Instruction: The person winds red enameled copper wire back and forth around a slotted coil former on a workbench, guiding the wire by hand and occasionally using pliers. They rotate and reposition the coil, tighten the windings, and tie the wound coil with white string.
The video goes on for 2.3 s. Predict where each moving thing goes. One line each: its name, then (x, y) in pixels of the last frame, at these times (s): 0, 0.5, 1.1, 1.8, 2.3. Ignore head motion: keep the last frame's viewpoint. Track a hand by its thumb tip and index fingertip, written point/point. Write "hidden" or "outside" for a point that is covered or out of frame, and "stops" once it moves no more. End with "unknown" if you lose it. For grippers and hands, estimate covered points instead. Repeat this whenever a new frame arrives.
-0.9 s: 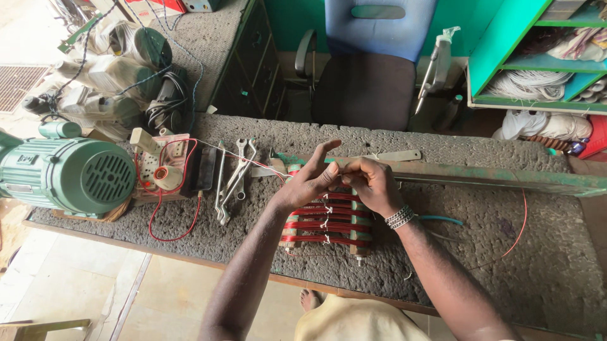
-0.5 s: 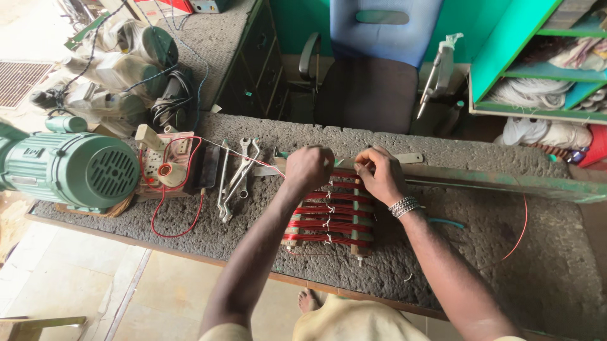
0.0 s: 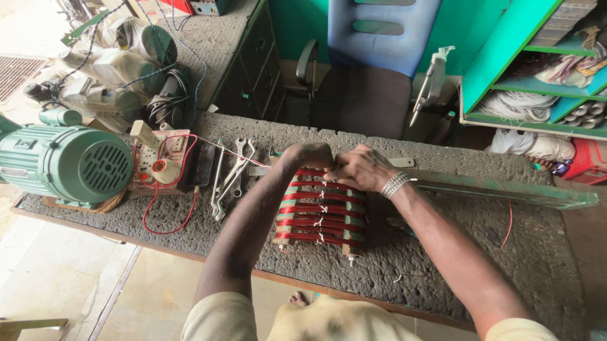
left hand: (329, 171)/(324, 173) (333, 169)/(327, 172) (322, 173)/(325, 169) (321, 178)/(328, 174) (312, 164)/(310, 160)
right hand: (335, 182)/(329, 181) (332, 177)/(333, 175) (330, 166)/(330, 164) (337, 179)/(330, 176) (333, 168)/(332, 168)

